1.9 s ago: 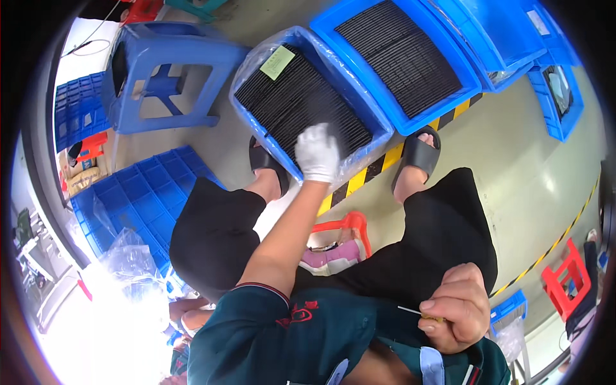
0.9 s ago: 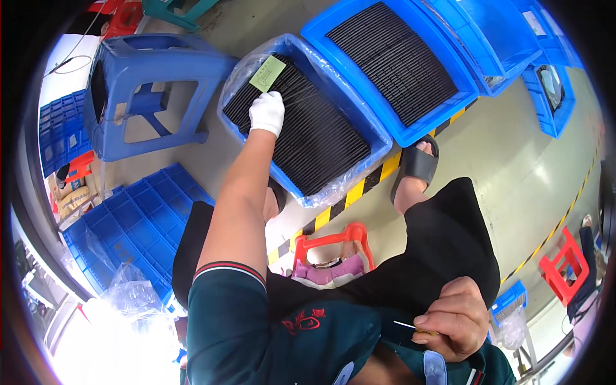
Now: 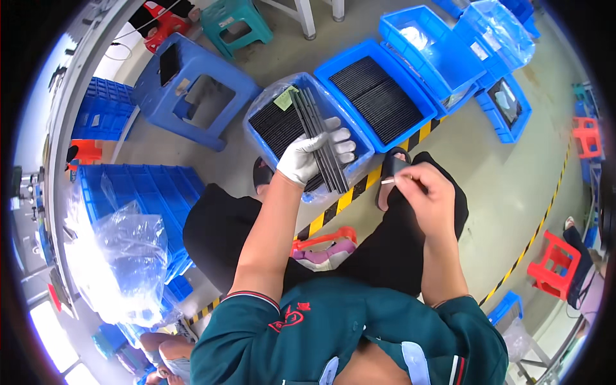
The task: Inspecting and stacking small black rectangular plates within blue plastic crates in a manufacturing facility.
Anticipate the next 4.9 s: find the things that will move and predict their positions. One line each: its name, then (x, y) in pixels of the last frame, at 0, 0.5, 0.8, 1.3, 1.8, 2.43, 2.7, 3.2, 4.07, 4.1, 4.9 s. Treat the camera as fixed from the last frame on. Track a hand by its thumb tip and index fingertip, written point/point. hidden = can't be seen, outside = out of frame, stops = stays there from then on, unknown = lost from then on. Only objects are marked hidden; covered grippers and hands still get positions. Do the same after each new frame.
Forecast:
bundle of thin black rectangular plates: (320, 141) (318, 218) (310, 243) (264, 163) (254, 139) (288, 178) (299, 180) (302, 184) (306, 188) (306, 188) (302, 180)
small metal scraper with yellow handle: (393, 180) (329, 124) (272, 197) hidden hidden (306, 105) hidden hidden hidden hidden hidden
left hand: (319, 135)/(336, 122) (324, 217)/(345, 195) (314, 225)/(340, 214) (246, 134)/(263, 128) (238, 122)/(247, 108) (290, 165)/(307, 144) (306, 177)/(327, 156) (309, 186)/(333, 163) (312, 189)/(337, 169) (313, 188)/(336, 170) (311, 180)/(327, 157)
right hand: (398, 180)/(399, 176) (332, 109)/(322, 109) (268, 190)/(268, 193) (342, 92)/(331, 89) (330, 112)/(317, 114) (299, 105)/(293, 98) (276, 131)/(280, 116) (275, 145)/(278, 129) (272, 149)/(272, 130) (273, 149)/(272, 131) (286, 131)/(287, 117)

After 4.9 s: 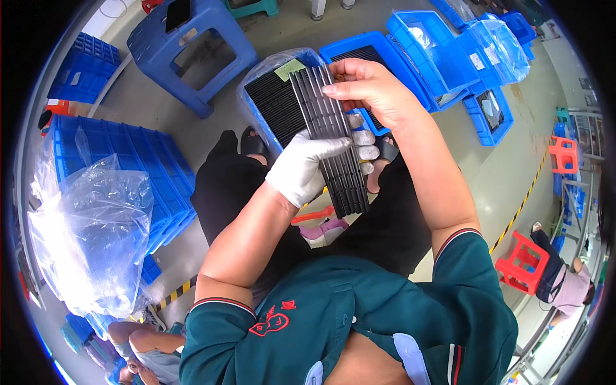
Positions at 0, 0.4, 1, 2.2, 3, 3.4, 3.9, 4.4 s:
bundle of thin black rectangular plates: (331, 140) (331, 140) (332, 139) (316, 130) stops
small metal scraper with yellow handle: hidden hidden hidden (355, 75) (325, 102) (320, 101) (320, 98) (310, 106)
left hand: (347, 139)/(359, 121) (349, 139)/(359, 120) (351, 136)/(359, 124) (334, 123)/(339, 106) (329, 120)/(333, 106) (327, 120)/(327, 103) (328, 116)/(328, 99) (325, 119)/(324, 104)
right hand: (325, 86)/(319, 76) (322, 90)/(318, 80) (320, 91)/(317, 81) (353, 68)/(342, 69) (325, 100)/(324, 91) (325, 105)/(320, 97) (325, 98)/(323, 91) (313, 109)/(315, 104)

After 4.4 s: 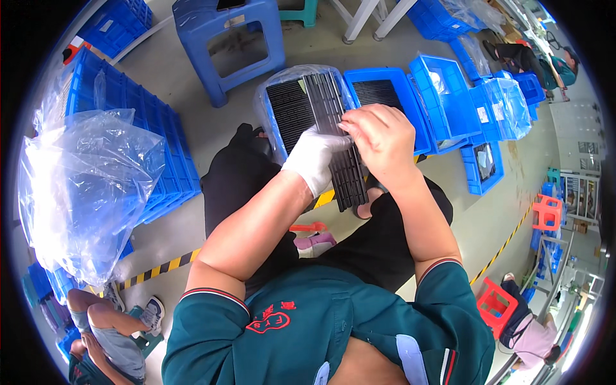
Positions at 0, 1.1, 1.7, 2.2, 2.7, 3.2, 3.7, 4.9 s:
small metal scraper with yellow handle: (344, 121) (344, 117) (343, 120) (328, 127) (338, 119) (337, 120) (330, 126) (334, 124)

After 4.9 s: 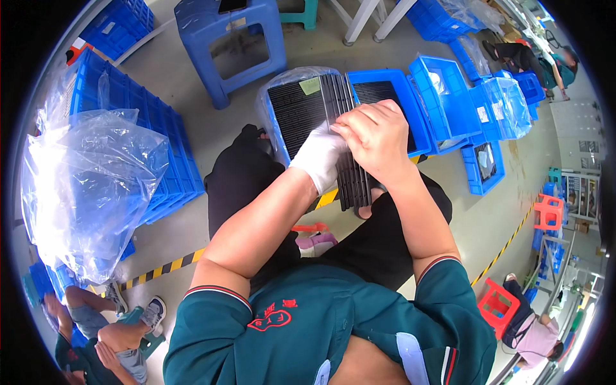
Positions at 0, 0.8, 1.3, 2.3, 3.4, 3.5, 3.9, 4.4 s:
bundle of thin black rectangular plates: (346, 142) (352, 153) (354, 160) (356, 161) (346, 148) (344, 148) (344, 148) (342, 142)
small metal scraper with yellow handle: (334, 124) (348, 101) (356, 88) (359, 89) (355, 114) (348, 117) (333, 126) (341, 127)
left hand: (355, 128)/(356, 122) (367, 154)/(373, 127) (373, 162)/(376, 140) (374, 163)/(380, 140) (359, 146)/(365, 133) (356, 144)/(362, 131) (354, 138)/(356, 132) (352, 142)/(358, 129)
right hand: (340, 127)/(345, 124) (382, 80)/(376, 75) (353, 93)/(348, 83) (350, 96)/(350, 87) (352, 120)/(348, 112) (347, 124)/(343, 117) (337, 130)/(339, 123) (341, 130)/(343, 124)

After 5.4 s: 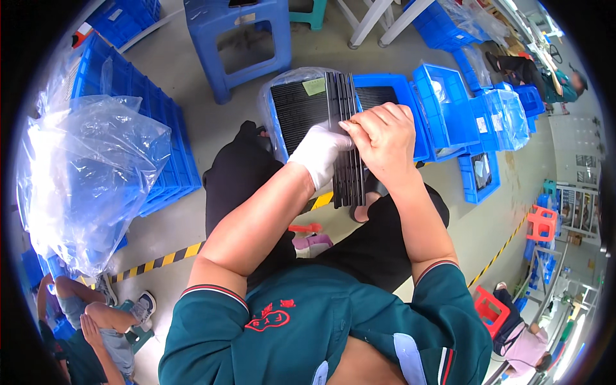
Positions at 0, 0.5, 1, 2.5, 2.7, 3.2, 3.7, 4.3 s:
small metal scraper with yellow handle: (345, 121) (352, 120) (346, 119) (343, 117) (344, 104) (360, 90) (347, 114) (344, 121)
left hand: (355, 142)/(361, 129) (360, 142)/(361, 109) (361, 137)/(359, 114) (358, 134)/(356, 109) (357, 129)/(355, 105) (356, 124)/(355, 108) (358, 125)/(362, 114) (356, 129)/(359, 122)
right hand: (349, 124)/(360, 126) (354, 124)/(362, 125) (350, 122)/(356, 121) (346, 121)/(356, 120) (341, 109)/(363, 119) (363, 96)/(368, 93) (349, 119)/(353, 114) (347, 125)/(353, 122)

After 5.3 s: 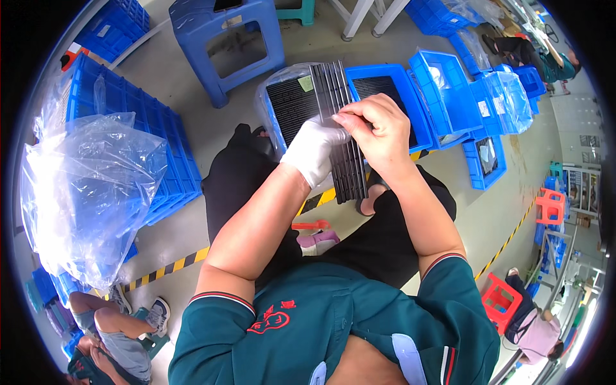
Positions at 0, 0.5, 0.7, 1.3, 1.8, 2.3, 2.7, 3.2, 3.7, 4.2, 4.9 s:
bundle of thin black rectangular plates: (340, 132) (341, 134) (326, 125) (313, 121) (316, 121) (312, 120) (312, 120) (312, 121) (314, 122) (311, 120) (308, 119)
small metal scraper with yellow handle: (338, 114) (333, 118) (358, 107) (352, 117) (346, 123) (347, 119) (341, 118) (334, 125) (331, 130) (337, 120) (325, 129)
left hand: (351, 123)/(353, 121) (351, 125)/(354, 119) (341, 113)/(344, 103) (316, 98)/(324, 93) (320, 99)/(328, 92) (319, 97)/(324, 92) (316, 98)/(322, 91) (317, 101)/(322, 93) (320, 102)/(327, 101) (314, 98)/(321, 91) (316, 97)/(322, 92)
right hand: (339, 118)/(347, 114) (336, 122)/(343, 117) (359, 110)/(366, 105) (351, 120)/(358, 116) (345, 128)/(354, 123) (347, 123)/(354, 118) (340, 122)/(347, 117) (337, 129)/(342, 125) (337, 136)/(341, 130) (337, 123)/(345, 119) (330, 135)/(334, 128)

